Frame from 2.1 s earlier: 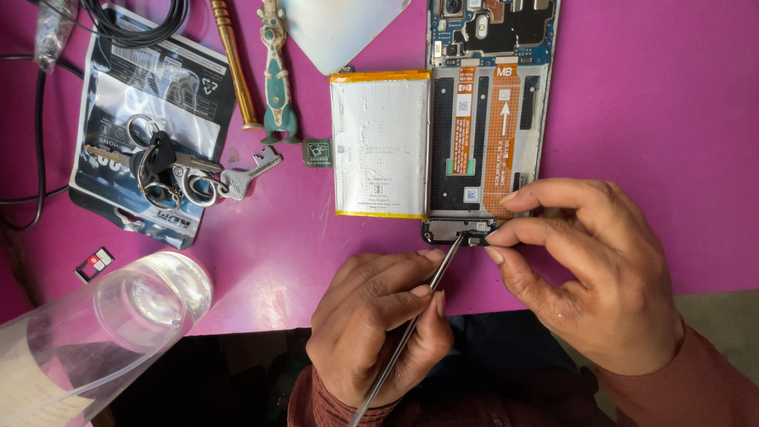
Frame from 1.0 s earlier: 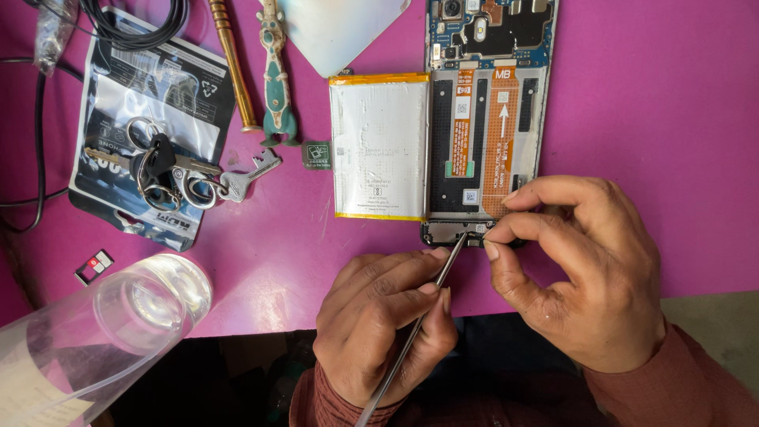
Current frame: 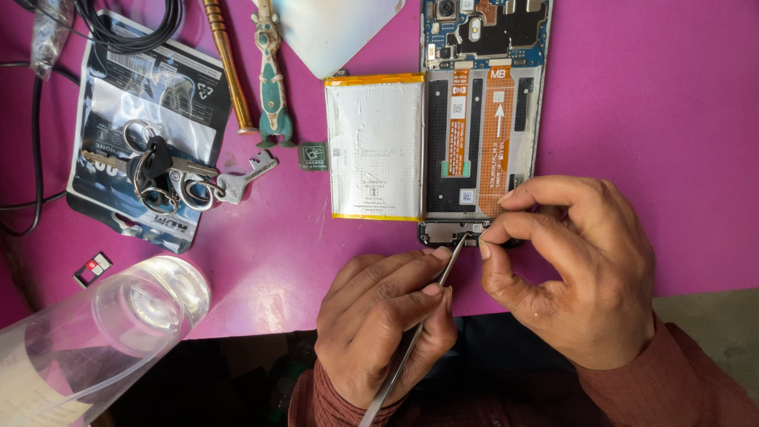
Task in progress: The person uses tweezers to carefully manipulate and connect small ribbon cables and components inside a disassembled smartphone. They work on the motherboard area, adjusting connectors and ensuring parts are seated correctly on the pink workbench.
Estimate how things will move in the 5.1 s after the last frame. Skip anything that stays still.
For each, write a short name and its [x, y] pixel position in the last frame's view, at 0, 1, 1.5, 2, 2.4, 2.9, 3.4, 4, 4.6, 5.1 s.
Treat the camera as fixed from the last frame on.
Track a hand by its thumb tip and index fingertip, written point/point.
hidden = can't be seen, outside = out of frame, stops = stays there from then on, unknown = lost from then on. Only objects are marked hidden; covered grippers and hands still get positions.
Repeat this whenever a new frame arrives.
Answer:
metal tweezers: [415, 333] [417, 333] [418, 333] [399, 332] [411, 330] [409, 329] [390, 317] [393, 304] [416, 327] [417, 325]
left hand: [456, 283]/[430, 293] [455, 275]/[433, 294] [448, 273]/[431, 290] [446, 288]/[415, 299] [454, 277]/[426, 291] [453, 273]/[423, 290] [439, 266]/[397, 275] [425, 260]/[415, 238] [455, 284]/[433, 289] [456, 277]/[437, 281]
right hand: [481, 240]/[500, 230] [482, 242]/[498, 231] [483, 243]/[498, 231] [490, 238]/[504, 229] [488, 235]/[499, 229] [491, 234]/[504, 224] [502, 252]/[504, 219] [494, 244]/[498, 218] [499, 226]/[519, 205] [497, 232]/[499, 209]

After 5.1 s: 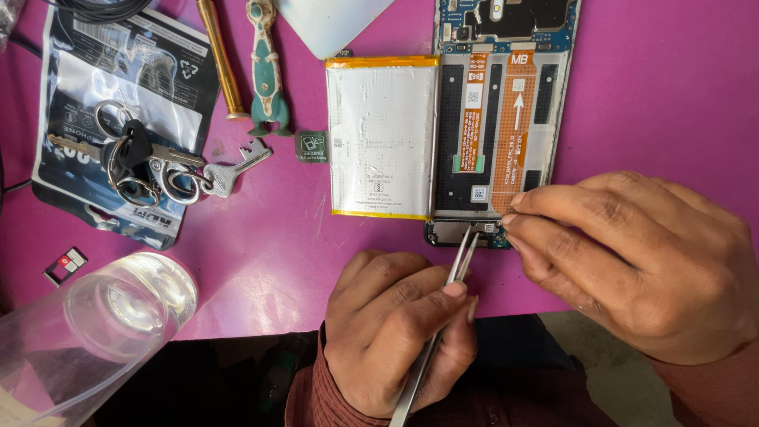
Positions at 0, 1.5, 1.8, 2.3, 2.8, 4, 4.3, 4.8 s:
metal tweezers: [429, 340] [441, 333] stops
left hand: [471, 288]/[454, 291] [482, 292]/[472, 289] [485, 287]/[477, 285] [490, 284]/[474, 282] [482, 293]/[473, 290] stops
right hand: [511, 241]/[515, 216] [504, 242]/[512, 214] [506, 240]/[510, 210] [506, 244]/[512, 215] [507, 240]/[511, 213] [503, 238]/[510, 211] [509, 238]/[513, 213] [511, 244]/[526, 227]

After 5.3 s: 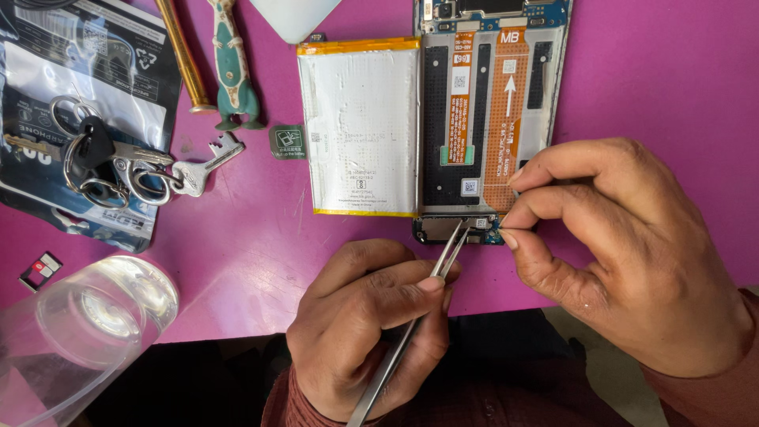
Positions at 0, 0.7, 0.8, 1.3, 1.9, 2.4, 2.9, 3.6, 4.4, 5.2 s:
metal tweezers: [406, 332] [408, 314] [408, 315] [413, 318] [410, 320] [388, 337] [420, 349] [421, 342] [417, 346] [403, 335]
left hand: [450, 282]/[436, 279] [472, 260]/[439, 277] [473, 257]/[441, 274] [475, 262]/[446, 277] [475, 264]/[447, 277] [447, 292]/[410, 292] [468, 299]/[450, 297] [463, 281]/[445, 290] [475, 286]/[451, 266] [458, 278]/[432, 257]
right hand: [503, 236]/[522, 218] [495, 229]/[512, 208] [496, 229]/[512, 205] [492, 226]/[510, 206] [495, 230]/[508, 210] [509, 252]/[513, 219] [512, 277]/[518, 210] [507, 268]/[508, 215] [522, 255]/[520, 214] [524, 256]/[521, 222]

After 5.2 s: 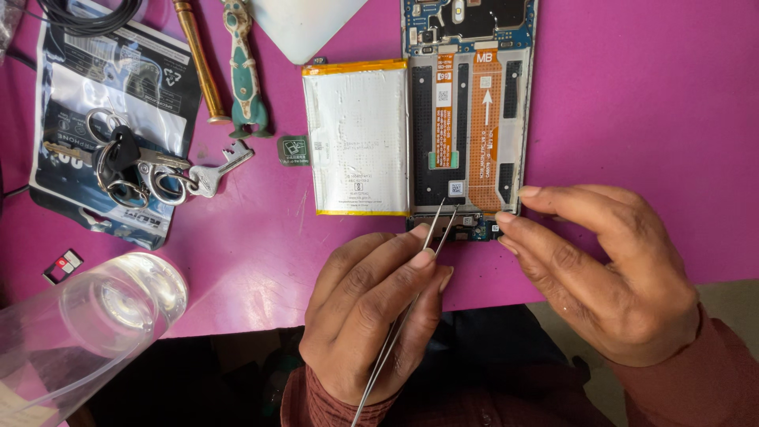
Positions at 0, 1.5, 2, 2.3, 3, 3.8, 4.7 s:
metal tweezers: [401, 316] [430, 320] [429, 318] [386, 311] [375, 313] [397, 317] [249, 188]
left hand: [448, 267]/[426, 247] [465, 276]/[457, 250] [468, 272]/[457, 246] [429, 264]/[403, 254] [423, 256]/[399, 247] [442, 270]/[430, 249] [242, 196]/[252, 144]
right hand: [507, 250]/[504, 219] [492, 255]/[503, 220] [493, 256]/[501, 224] [489, 260]/[492, 219] [491, 260]/[493, 223] [490, 254]/[516, 231] [491, 257]/[499, 226]

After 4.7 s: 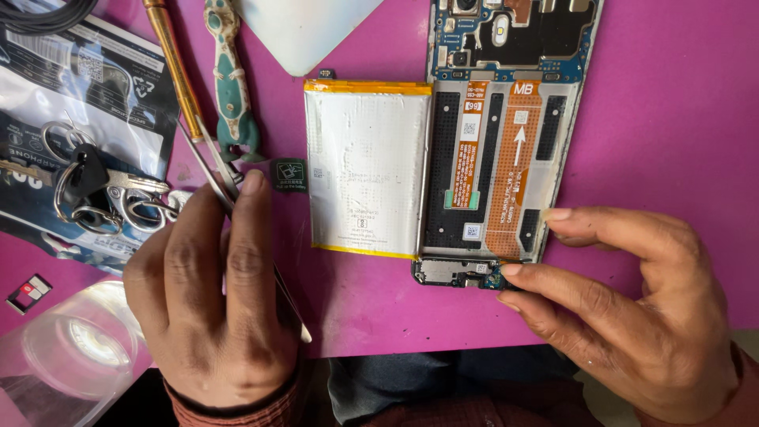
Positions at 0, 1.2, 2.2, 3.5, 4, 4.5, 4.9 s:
metal tweezers: [245, 228] [242, 195] stops
left hand: [238, 231]/[250, 176] [489, 295]/[491, 254] [475, 298]/[494, 260] [480, 296]/[487, 260] [480, 312]/[483, 254] [496, 268]/[503, 238] [499, 244]/[486, 227]
right hand: [513, 299]/[525, 266] [518, 296]/[554, 262] [520, 267]/[544, 236] [519, 254]/[540, 231] [521, 253]/[541, 227] [520, 261]/[539, 237] [515, 249]/[535, 231]

